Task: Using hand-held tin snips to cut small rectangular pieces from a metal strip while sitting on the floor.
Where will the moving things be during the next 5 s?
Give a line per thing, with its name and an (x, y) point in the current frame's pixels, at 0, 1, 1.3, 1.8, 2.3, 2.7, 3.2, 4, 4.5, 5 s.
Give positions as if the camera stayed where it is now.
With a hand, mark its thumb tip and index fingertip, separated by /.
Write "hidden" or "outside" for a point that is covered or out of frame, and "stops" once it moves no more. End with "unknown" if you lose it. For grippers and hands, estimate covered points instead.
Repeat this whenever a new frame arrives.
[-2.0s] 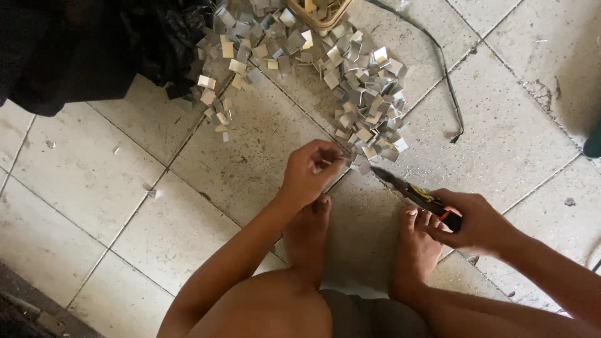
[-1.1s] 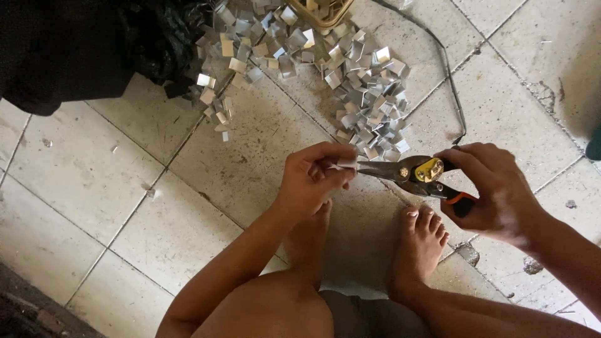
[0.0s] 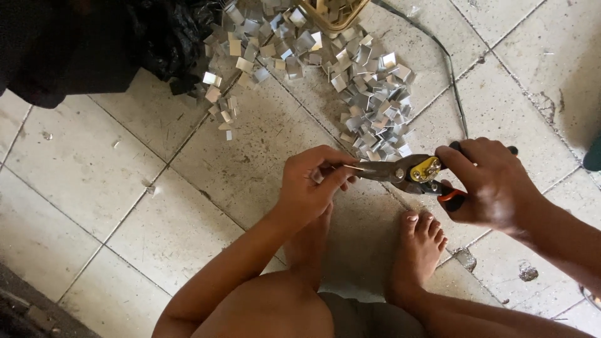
tin snips with black and orange handles: (424, 175) (442, 158) (430, 189) (436, 187) (408, 220) (388, 200) (420, 183) (414, 179) (420, 181) (426, 182)
small metal piece: hidden hidden hidden (352, 121) (335, 123) (338, 141) (353, 160) (347, 192) (343, 193) (351, 202)
left hand: (350, 176)/(354, 164) (358, 161)/(361, 156) (347, 9)/outside (351, 131)/(347, 115) (337, 132)/(332, 123) (337, 139)/(338, 126) (346, 165)/(346, 155) (343, 196)/(330, 191) (341, 202)/(326, 198) (347, 204)/(331, 201)
right hand: (450, 187)/(439, 153) (458, 184)/(452, 149) (443, 223)/(436, 182) (421, 223)/(423, 180) (428, 233)/(433, 194) (404, 221)/(406, 189) (428, 198)/(434, 166) (441, 200)/(439, 134) (449, 174)/(456, 159) (449, 172)/(459, 137)

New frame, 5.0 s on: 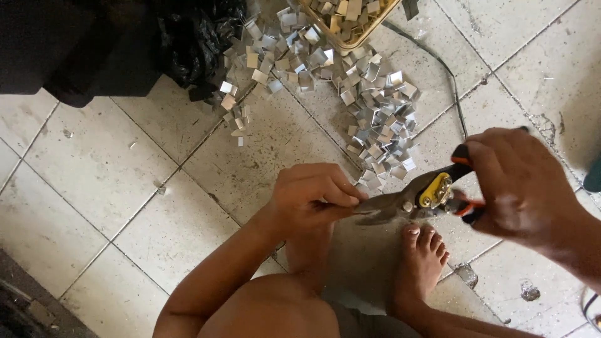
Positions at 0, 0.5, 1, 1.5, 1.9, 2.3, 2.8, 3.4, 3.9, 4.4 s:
tin snips with black and orange handles: (433, 195) (431, 194) (479, 154) (446, 172) (441, 180) (432, 182) (434, 186) (427, 186) (429, 194) (441, 195)
small metal piece: (362, 208) (370, 197) hidden hidden hidden hidden hidden hidden hidden hidden
small metal piece: hidden hidden hidden (357, 141) (344, 147) (348, 140) hidden hidden hidden hidden
small metal piece: hidden hidden hidden hidden hidden hidden hidden (341, 125) (368, 181) (364, 192)
left hand: (358, 211)/(344, 207) (365, 196)/(351, 194) unknown
right hand: (455, 186)/(465, 152) (458, 208)/(464, 160) (493, 199)/(517, 147) (470, 217)/(484, 163) (467, 223)/(476, 172) (461, 224)/(469, 171) (462, 227)/(470, 177) (457, 228)/(463, 175) (454, 228)/(453, 173) (484, 215)/(475, 186)

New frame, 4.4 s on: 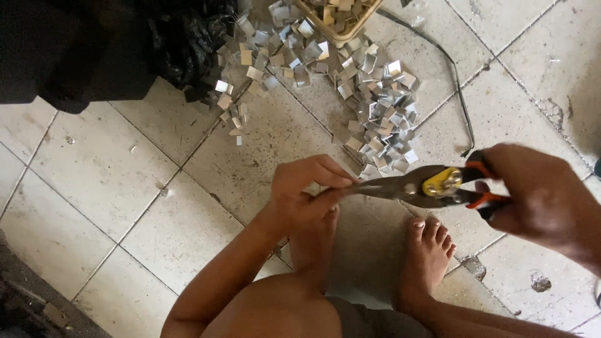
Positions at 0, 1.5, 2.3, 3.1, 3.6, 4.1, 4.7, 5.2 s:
tin snips with black and orange handles: (439, 186) (423, 171) (435, 194) (432, 193) (433, 188) (441, 179) (428, 196) (438, 182)
small metal piece: hidden (346, 138) (368, 186) (366, 195) (363, 188) hidden hidden hidden
small metal piece: hidden hidden hidden hidden hidden hidden (324, 95) (368, 162)
left hand: (352, 193)/(345, 190) (342, 146)/(344, 130) (369, 192)/(371, 177) (364, 198)/(361, 182) (361, 191)/(355, 178) unknown
right hand: (483, 205)/(473, 175) (441, 219)/(441, 200) (463, 224)/(459, 171) (464, 219)/(465, 154) (474, 191)/(470, 167) (470, 214)/(479, 172) (458, 231)/(463, 185) (459, 224)/(465, 165)

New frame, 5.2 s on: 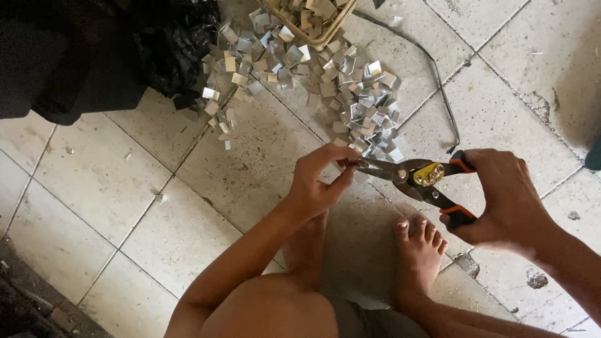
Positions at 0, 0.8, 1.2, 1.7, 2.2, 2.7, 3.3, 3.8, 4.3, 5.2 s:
tin snips with black and orange handles: (425, 180) (425, 203) (457, 177) (456, 202) (428, 193) stops
pile of small metal pieces: (344, 91) (344, 91) (344, 91) (344, 91) (313, 104) (296, 113) (276, 114) (280, 125) (305, 113) (315, 129)
small metal piece: (355, 162) (354, 203) hidden hidden hidden hidden hidden hidden hidden hidden
left hand: (353, 173)/(354, 154) (346, 205)/(337, 204) (358, 136)/(356, 125) (257, 56)/(241, 40) (269, 125)/(246, 92) (257, 136)/(224, 107) (246, 123)/(222, 100) (242, 145)/(205, 123) (285, 148)/(238, 115) (270, 95)/(271, 71)
right hand: (452, 223)/(455, 163) (463, 223)/(460, 180) (492, 210)/(492, 167) (477, 239)/(495, 196) unknown

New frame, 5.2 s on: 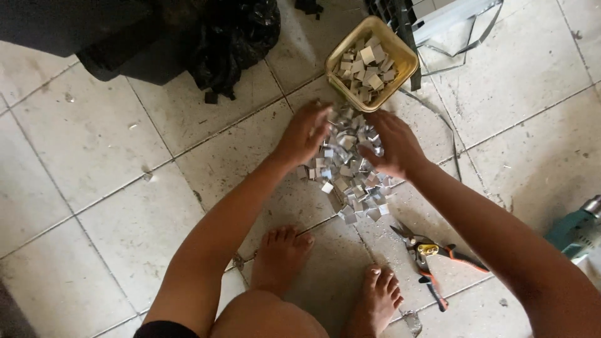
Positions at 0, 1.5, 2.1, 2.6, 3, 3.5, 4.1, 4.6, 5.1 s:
tin snips with black and orange handles: (424, 252) (424, 252) (424, 252) (424, 252) (422, 238) (412, 237) (441, 218) (445, 226) (460, 221)
pile of small metal pieces: (349, 164) (344, 154) (355, 145) (358, 155) stops
small metal piece: hidden hidden hidden hidden hidden (357, 167) (379, 190) (381, 209) hidden
left hand: (330, 125)/(332, 104) (357, 236)/(364, 190) (337, 179)/(357, 159) (324, 180)/(335, 162) (338, 168)/(344, 161) (355, 173)/(357, 169) (373, 202)/(382, 189) (377, 211)/(386, 207) (371, 181)/(379, 176)
right hand: (358, 150)/(364, 119) (360, 213)/(361, 145) (366, 166)/(360, 146) (426, 280)/(453, 225) (432, 288)/(451, 240) (419, 289)/(418, 241) (460, 264)/(475, 206) (479, 255)/(489, 210) (493, 255)/(496, 225)

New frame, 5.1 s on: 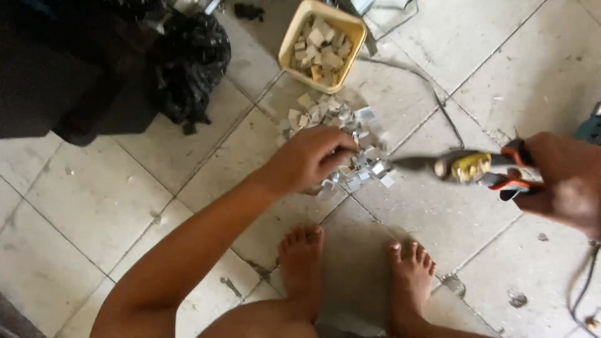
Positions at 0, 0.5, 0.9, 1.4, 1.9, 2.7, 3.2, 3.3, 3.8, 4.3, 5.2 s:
tin snips with black and orange handles: (470, 168) (441, 213) (440, 211) (444, 204) (436, 207) (423, 166) (423, 170) (423, 170) (441, 133) (449, 173) (531, 227)
small metal piece: hidden hidden hidden (335, 156) (354, 157) (346, 168) (348, 176) (348, 179) hidden hidden hidden
left hand: (351, 152)/(355, 145) (327, 143)/(328, 135) (331, 151)/(334, 139) (338, 160)/(335, 151) (346, 163)/(351, 151) (348, 180)/(352, 168) (346, 181)/(346, 177) (344, 183)/(345, 177) (333, 68)/(330, 61) (326, 179)/(339, 156) (337, 220)/(339, 216)
right hand: (522, 195)/(515, 161) (477, 251)/(472, 206) (484, 243)/(461, 200) (476, 233)/(465, 205) (477, 230)/(460, 199) (456, 187)/(451, 144) (459, 179)/(454, 144) (456, 169)/(456, 146) (479, 167)/(467, 131) (480, 212)/(476, 178) (509, 266)/(538, 232)

